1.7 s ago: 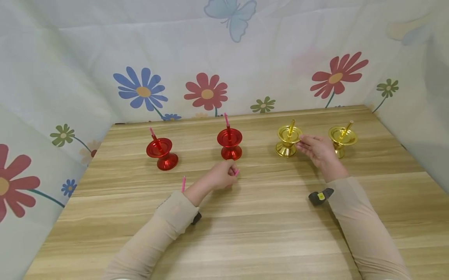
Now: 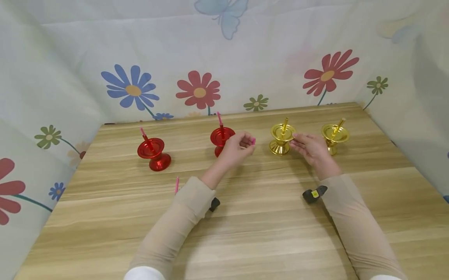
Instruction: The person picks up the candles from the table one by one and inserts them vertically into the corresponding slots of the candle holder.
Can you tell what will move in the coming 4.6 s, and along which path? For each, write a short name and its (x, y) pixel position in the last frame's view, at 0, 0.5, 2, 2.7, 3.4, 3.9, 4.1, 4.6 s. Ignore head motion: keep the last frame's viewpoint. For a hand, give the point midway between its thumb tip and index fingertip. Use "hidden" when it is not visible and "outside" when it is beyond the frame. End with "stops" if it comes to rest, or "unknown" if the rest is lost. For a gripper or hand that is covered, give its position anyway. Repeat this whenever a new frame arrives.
thin pink candle: (253, 142) (256, 136) (281, 105) (287, 108) (287, 112) stops
left hand: (250, 144) (254, 138) (278, 108) (283, 109) (284, 112) stops

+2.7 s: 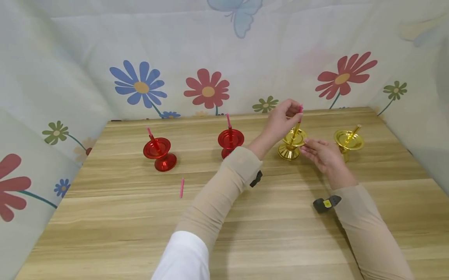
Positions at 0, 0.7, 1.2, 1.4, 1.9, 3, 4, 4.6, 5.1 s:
left hand: (295, 112) (296, 115) (297, 116) (297, 117) (296, 117) (291, 119) (277, 135) (254, 149) (228, 156)
right hand: (298, 140) (298, 140) (299, 139) (299, 139) (299, 139) (302, 137) (316, 134) (324, 133) (332, 136)

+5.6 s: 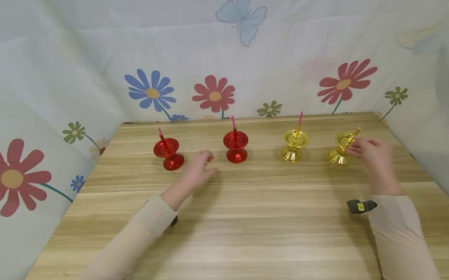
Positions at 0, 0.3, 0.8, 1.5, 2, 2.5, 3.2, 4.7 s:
thin pink candle: (189, 186) (189, 186) (189, 186) (191, 182) (191, 186) (195, 180) (194, 180) (220, 172)
left hand: (211, 163) (197, 167) (187, 175) (187, 183) (188, 185) (187, 182) (186, 183) (218, 174)
right hand: (345, 138) (352, 139) (356, 140) (354, 144) stops

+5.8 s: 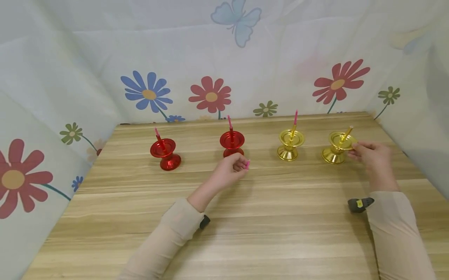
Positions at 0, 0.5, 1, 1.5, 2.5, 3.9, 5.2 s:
thin pink candle: (246, 165) (261, 162) (277, 164) (291, 157) (317, 140) (348, 119) (353, 119)
left hand: (243, 167) (258, 165) (274, 167) (287, 161) (312, 143) (343, 121) (347, 120)

